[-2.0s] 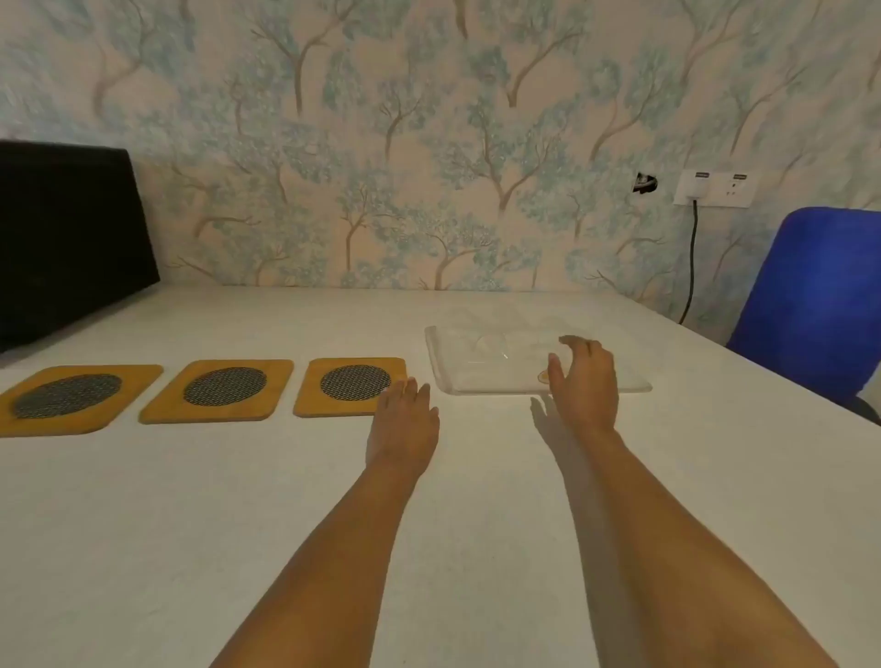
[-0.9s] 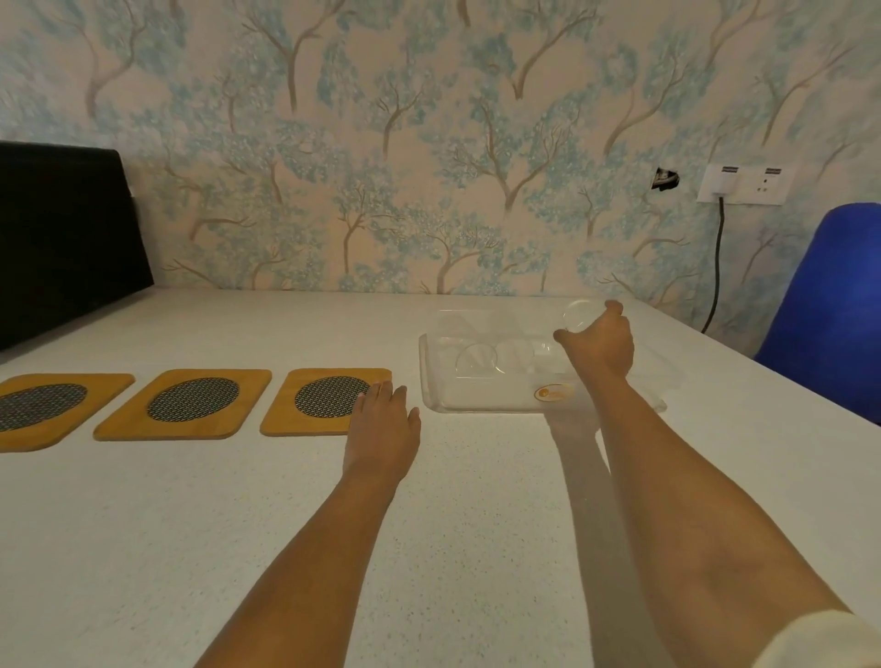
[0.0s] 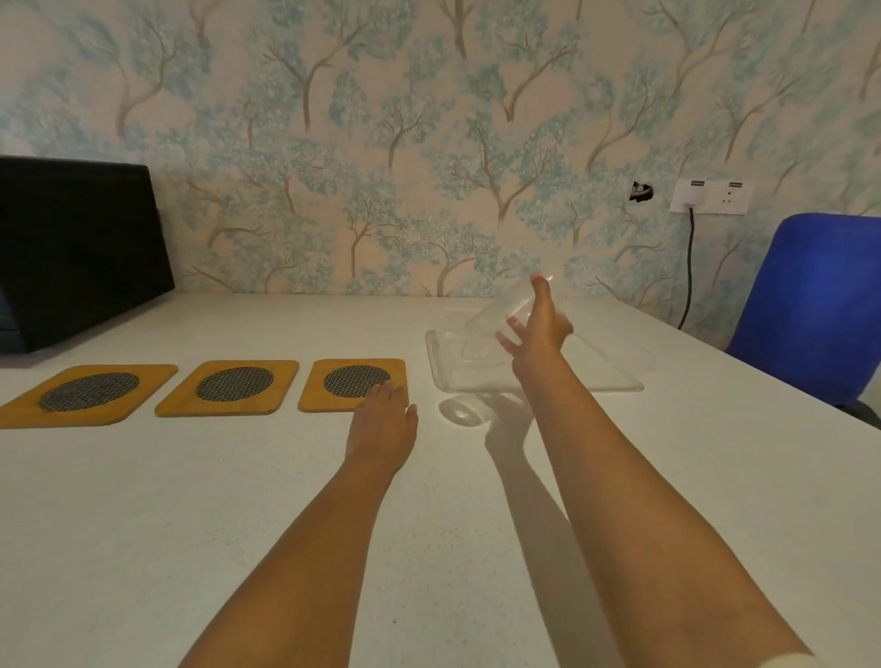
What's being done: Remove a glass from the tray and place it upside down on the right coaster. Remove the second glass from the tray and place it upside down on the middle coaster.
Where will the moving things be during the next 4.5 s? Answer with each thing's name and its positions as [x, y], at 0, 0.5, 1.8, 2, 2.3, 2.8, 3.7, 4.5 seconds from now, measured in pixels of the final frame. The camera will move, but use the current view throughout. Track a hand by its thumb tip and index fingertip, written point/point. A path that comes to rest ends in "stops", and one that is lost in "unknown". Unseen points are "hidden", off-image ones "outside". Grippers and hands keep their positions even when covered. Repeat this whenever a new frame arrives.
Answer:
clear drinking glass: [507, 314] [485, 332] [406, 326] [390, 334] [365, 342] [355, 343] stops
left hand: [411, 401]/[400, 387] [397, 415]/[387, 398] [325, 426]/[313, 402] stops
right hand: [529, 276]/[543, 310] [491, 296]/[483, 312] [391, 269]/[444, 275] [359, 289]/[413, 280] [335, 306]/[391, 289] [326, 311]/[378, 294] [329, 336]/[378, 299] [418, 337]/[432, 335]

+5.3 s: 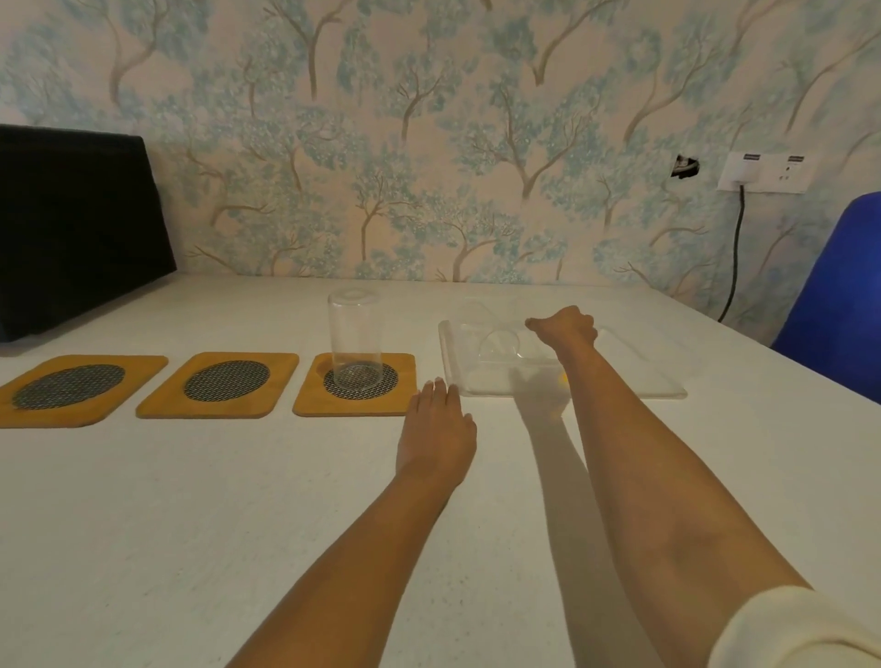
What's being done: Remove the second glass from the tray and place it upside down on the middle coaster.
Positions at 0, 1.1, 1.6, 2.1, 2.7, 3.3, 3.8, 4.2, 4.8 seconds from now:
clear drinking glass: [540, 332] [544, 312] [562, 301] [467, 300] [363, 319] [251, 293] [246, 302] [224, 335] [211, 342]
left hand: [465, 406]/[449, 375] [465, 407]/[450, 380] [451, 418]/[437, 389] [371, 444]/[359, 411] [225, 473]/[221, 436] [229, 471]/[226, 446] [185, 457]/[178, 428] [188, 454]/[180, 427] [197, 452]/[183, 424]
right hand: [528, 319]/[566, 321] [560, 271]/[604, 284] [604, 252]/[609, 291] [479, 272]/[502, 294] [395, 261]/[374, 310] [225, 300]/[306, 263] [215, 260]/[299, 247] [178, 302]/[254, 274] [163, 315]/[231, 281]

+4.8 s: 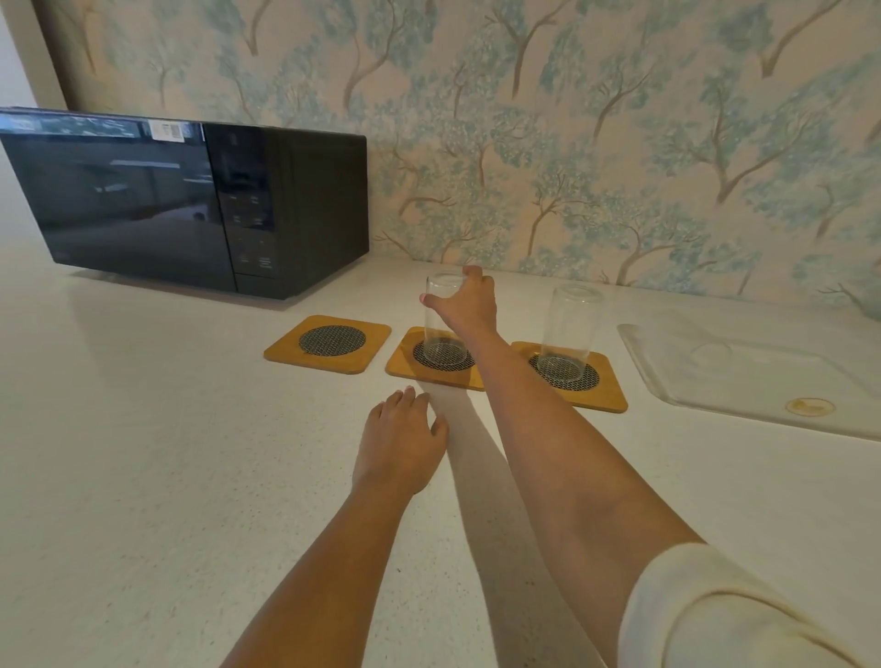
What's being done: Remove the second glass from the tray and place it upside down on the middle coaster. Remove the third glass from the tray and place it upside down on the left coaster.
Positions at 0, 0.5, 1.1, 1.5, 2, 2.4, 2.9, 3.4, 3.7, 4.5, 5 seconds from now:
clear drinking glass: [716, 332] [716, 332] [716, 332] [716, 332] [716, 332] [716, 332] [716, 332] [684, 342] [687, 340] [774, 319] [695, 321]
left hand: [446, 411]/[425, 386] [445, 409]/[426, 386] [445, 410]/[426, 386] [442, 411]/[422, 388] [435, 410]/[437, 403] [575, 432]/[570, 414] [684, 415]/[664, 392] [678, 410]/[653, 389] [680, 410]/[654, 390] [671, 418]/[648, 401] [651, 439]/[634, 412]
right hand: [419, 293]/[464, 269] [429, 321]/[479, 277] [431, 337]/[480, 295] [477, 330]/[491, 305] [634, 346]/[632, 337] [742, 356]/[738, 346] [743, 328]/[755, 324] [662, 338]/[704, 339] [673, 343]/[698, 345] [813, 278]/[762, 310] [668, 303]/[683, 313]

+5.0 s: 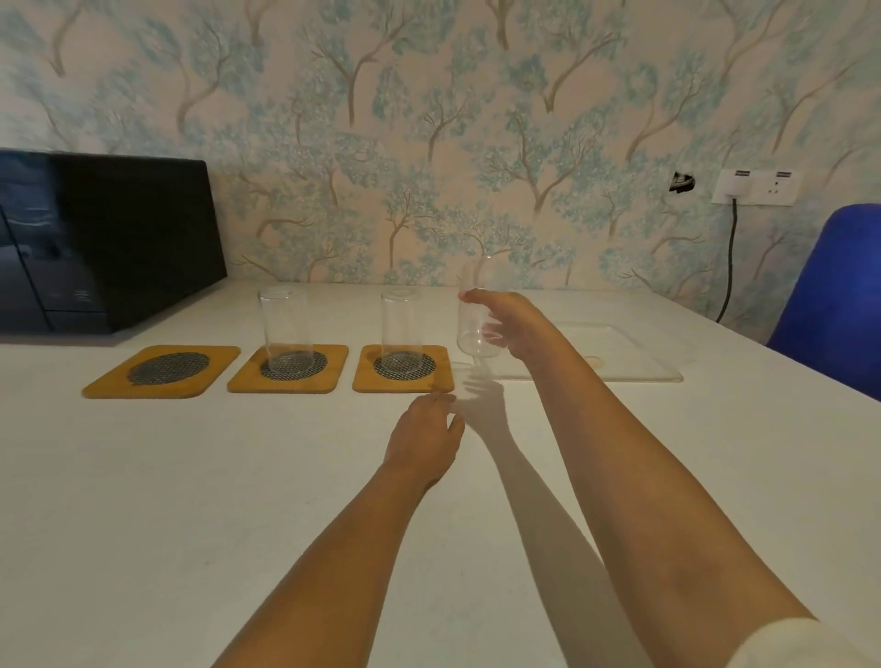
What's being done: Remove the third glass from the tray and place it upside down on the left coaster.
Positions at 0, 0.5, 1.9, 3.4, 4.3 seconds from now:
clear drinking glass: [480, 306] [371, 316] [177, 325] [163, 330] [163, 330]
left hand: [460, 407]/[453, 389] [363, 335]/[404, 361] [202, 281]/[140, 264] [177, 296]/[127, 285] [181, 318]/[126, 299]
right hand: [455, 293]/[481, 301] [364, 286]/[380, 308] [311, 384]/[332, 372] stops

